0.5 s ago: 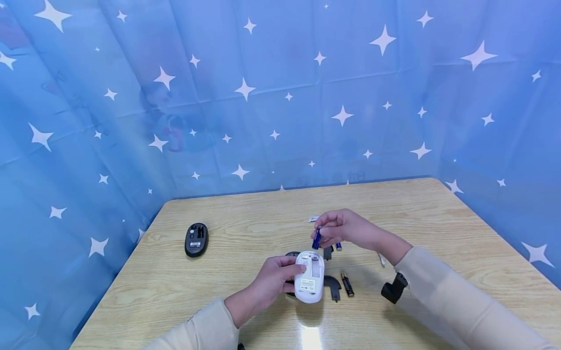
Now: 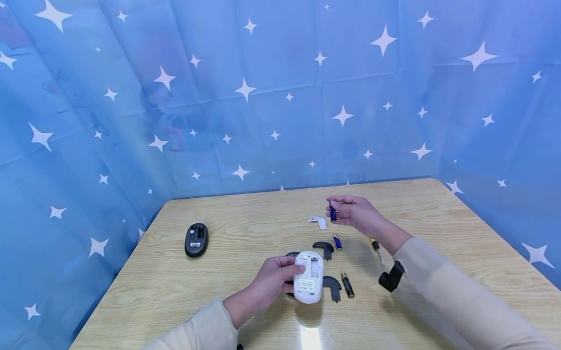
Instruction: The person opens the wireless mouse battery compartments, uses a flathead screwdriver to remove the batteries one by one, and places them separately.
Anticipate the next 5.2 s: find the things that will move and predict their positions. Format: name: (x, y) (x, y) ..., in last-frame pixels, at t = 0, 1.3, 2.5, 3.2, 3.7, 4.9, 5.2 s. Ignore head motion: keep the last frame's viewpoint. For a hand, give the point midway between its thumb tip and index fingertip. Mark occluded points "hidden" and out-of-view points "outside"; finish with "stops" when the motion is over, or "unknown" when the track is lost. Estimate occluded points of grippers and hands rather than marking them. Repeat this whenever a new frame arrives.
white wireless mouse: (309, 277) (308, 275) (285, 247) (259, 232) stops
left hand: (312, 266) (312, 264) (287, 239) (261, 225) (260, 224) stops
right hand: (336, 202) (343, 211) stops

